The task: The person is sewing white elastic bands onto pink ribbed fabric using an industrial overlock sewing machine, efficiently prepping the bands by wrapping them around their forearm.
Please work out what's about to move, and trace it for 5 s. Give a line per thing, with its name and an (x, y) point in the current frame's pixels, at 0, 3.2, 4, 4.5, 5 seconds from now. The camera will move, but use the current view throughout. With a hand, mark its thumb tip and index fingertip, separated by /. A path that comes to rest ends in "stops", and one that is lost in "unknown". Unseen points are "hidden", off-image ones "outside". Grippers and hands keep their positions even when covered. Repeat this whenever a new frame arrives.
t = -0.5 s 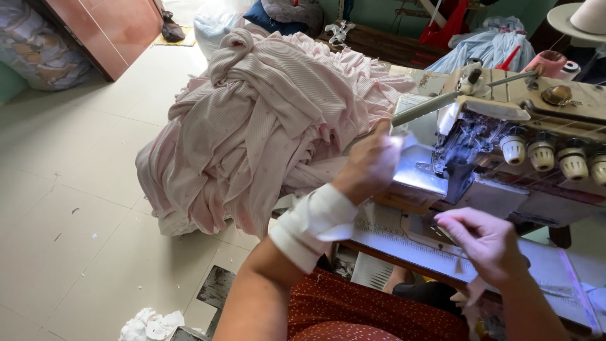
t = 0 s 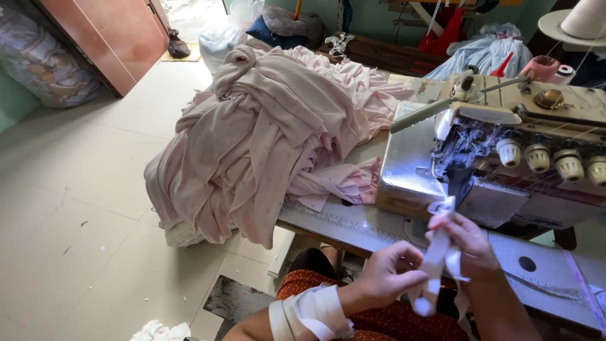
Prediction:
long white elastic strip: (457, 268) outside outside outside outside
left hand: (429, 276)/(425, 260) (459, 316)/(461, 302) unknown
right hand: (446, 223)/(434, 228) outside outside outside outside

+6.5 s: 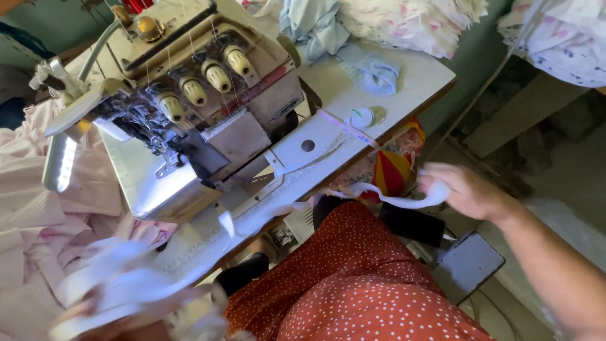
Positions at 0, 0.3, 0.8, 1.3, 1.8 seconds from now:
long white elastic strip: (284, 208) (272, 317) (341, 292) (358, 286) (284, 299)
left hand: (157, 300)/(100, 293) (261, 285)/(266, 267) (215, 217)/(265, 218) (214, 177)/(239, 168) (143, 315)/(148, 317)
right hand: (426, 191)/(421, 191) (236, 281)/(218, 310) (511, 256)/(517, 265) (493, 226)/(494, 221) (441, 185)/(440, 199)

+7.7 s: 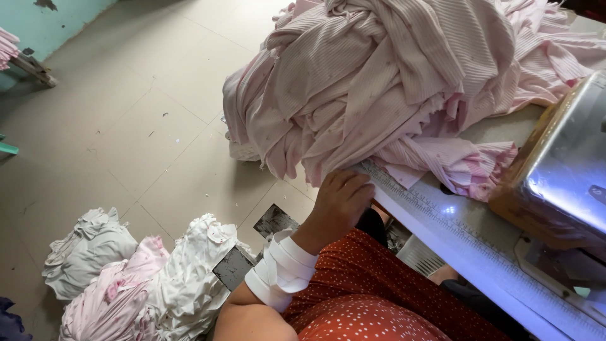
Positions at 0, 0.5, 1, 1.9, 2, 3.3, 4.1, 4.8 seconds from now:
long white elastic strip: (464, 254) (466, 239) (535, 287) (548, 296) (548, 296) (516, 314) (514, 313) (550, 315)
left hand: (373, 192)/(373, 190) (371, 187)/(377, 180) (394, 191)/(402, 179) (387, 199)/(396, 188) (386, 199)/(394, 187) (514, 313)/(510, 310) (512, 316)/(514, 301) (544, 320)/(547, 310)

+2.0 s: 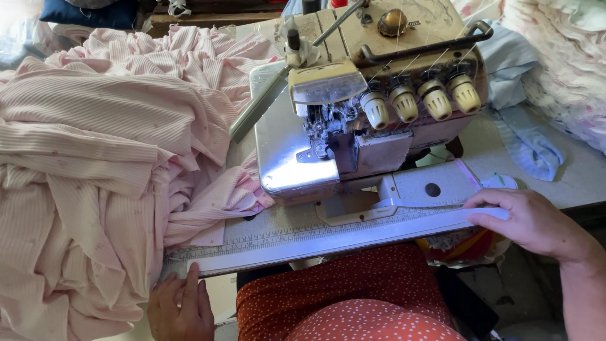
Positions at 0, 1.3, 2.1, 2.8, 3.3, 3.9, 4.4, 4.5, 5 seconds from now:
long white elastic strip: (346, 240) (319, 296) (311, 303) (325, 284) (344, 211) (331, 165) (418, 265) (410, 270) hidden
white elastic loop: hidden hidden hidden hidden hidden hidden (279, 129) (257, 152) (358, 254)
left hand: (199, 280)/(193, 268) (307, 307)/(306, 305) (314, 304)/(303, 297) (319, 298)/(313, 291) (293, 216)/(303, 207) (305, 174)/(295, 180) (263, 144)/(281, 136) (254, 156)/(263, 157) (344, 283)/(334, 247)
right hand: (473, 219)/(465, 211) (330, 283)/(328, 285) (318, 311)/(314, 302) (338, 274)/(335, 206) (355, 229)/(339, 206) (354, 166)/(339, 154) (361, 186)/(361, 182) (366, 221)/(373, 220) (358, 191)/(350, 199)

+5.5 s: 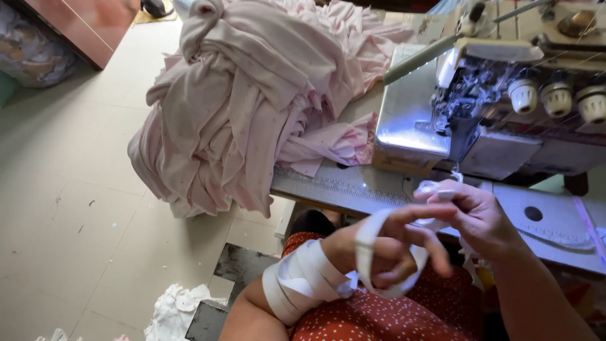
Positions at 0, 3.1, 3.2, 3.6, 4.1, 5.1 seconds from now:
long white elastic strip: hidden (389, 206) (419, 220) (423, 217) (416, 217) (417, 246)
left hand: (399, 250)/(451, 212) (290, 198)/(287, 180) (293, 196)/(292, 181) (299, 200)/(297, 183) (293, 194)/(293, 192) (408, 245)/(406, 244)

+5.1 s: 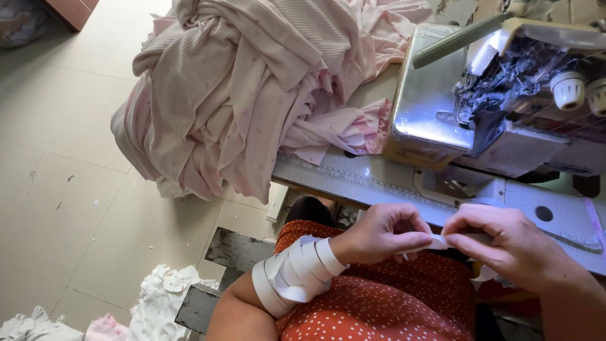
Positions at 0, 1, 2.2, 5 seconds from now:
long white elastic strip: (437, 242) (506, 234) (503, 260) (383, 215)
left hand: (430, 242)/(427, 240) (458, 163)/(455, 150) (419, 96)/(409, 117) (279, 169)/(280, 164)
right hand: (449, 238)/(444, 242) (466, 155)/(466, 155) (485, 190)/(474, 182) unknown

